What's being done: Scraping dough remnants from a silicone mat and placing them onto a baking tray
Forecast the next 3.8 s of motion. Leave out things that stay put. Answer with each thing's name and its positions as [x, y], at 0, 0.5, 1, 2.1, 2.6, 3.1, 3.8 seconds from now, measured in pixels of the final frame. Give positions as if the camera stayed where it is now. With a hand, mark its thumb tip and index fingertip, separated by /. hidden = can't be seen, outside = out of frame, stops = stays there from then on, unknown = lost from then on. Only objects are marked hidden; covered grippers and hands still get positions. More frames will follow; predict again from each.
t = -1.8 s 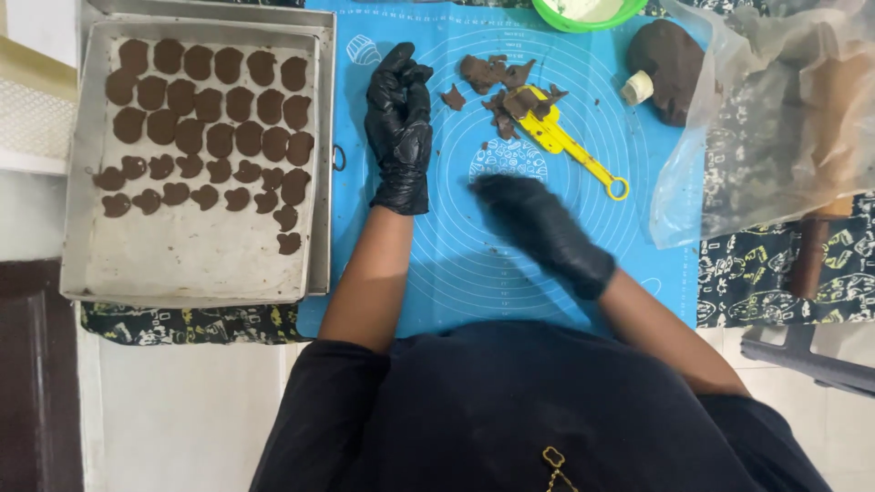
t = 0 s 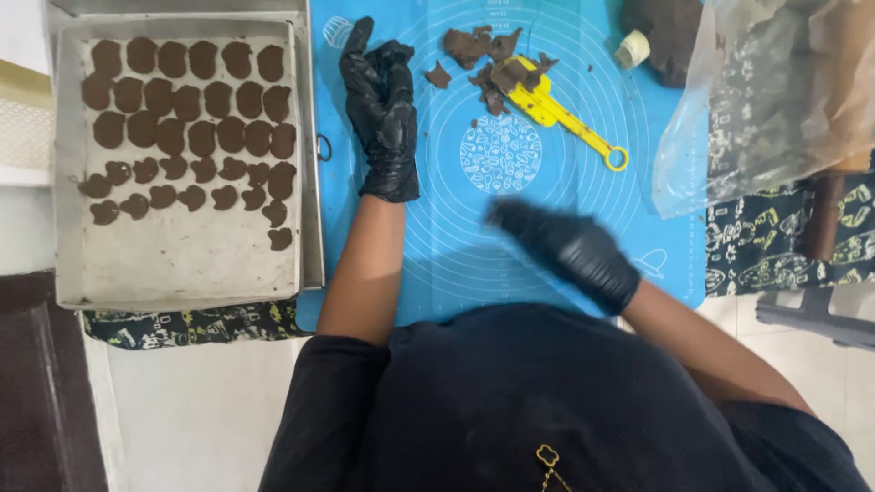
yellow plastic spatula: [558, 113] [558, 113] [558, 113] [537, 97] [560, 75] [560, 46] [482, 104]
chocolate dough scraps: [489, 63] [489, 63] [489, 63] [481, 65] [478, 67] [488, 67] [465, 96]
left hand: [391, 60]/[368, 26] [392, 60]/[368, 26] [327, 69]/[317, 23] [298, 57]/[317, 12] [311, 55]/[324, 8] [339, 50]/[358, 9] [335, 49]/[340, 9]
right hand: [526, 241]/[497, 216] [527, 287]/[505, 252] [552, 180]/[520, 157] [568, 120]/[571, 101] [574, 99]/[580, 92] [573, 75]/[579, 66] [514, 111]/[518, 108]

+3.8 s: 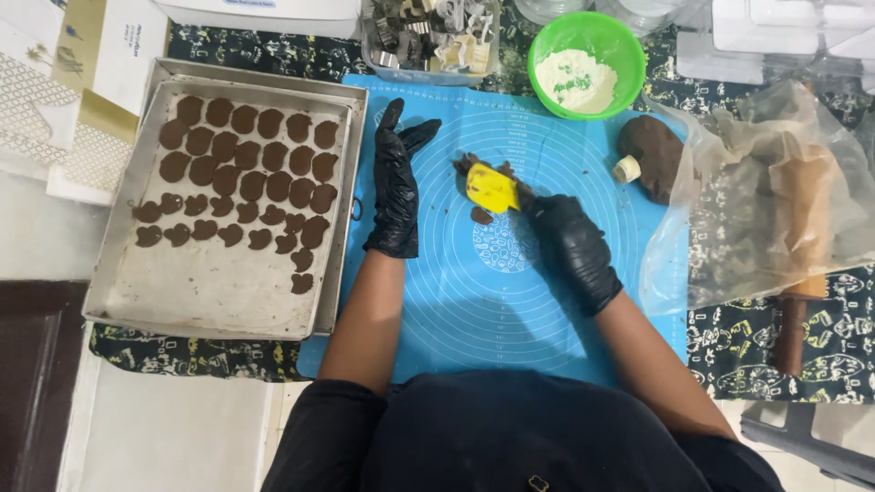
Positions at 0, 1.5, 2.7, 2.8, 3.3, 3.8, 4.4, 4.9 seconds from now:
yellow plastic spatula: [503, 193] [494, 183] [481, 220] [496, 227] [467, 181] [518, 184] [479, 199] [514, 205]
chocolate dough scraps: [487, 183] [497, 193] [452, 229] [457, 234] [461, 217] [462, 224] stops
left hand: [389, 134]/[398, 105] [403, 137]/[410, 111] [417, 137]/[424, 118] [417, 138]/[424, 118] [401, 136]/[408, 113] [395, 138]/[403, 108] [408, 144]/[405, 110] [439, 153]/[433, 117]
right hand: [529, 202]/[531, 199] [537, 190]/[532, 174] [516, 243]/[510, 236] [531, 233]/[526, 227] [487, 207]/[494, 192] [545, 212]/[538, 206] [514, 208]/[492, 188] [541, 237]/[532, 223]

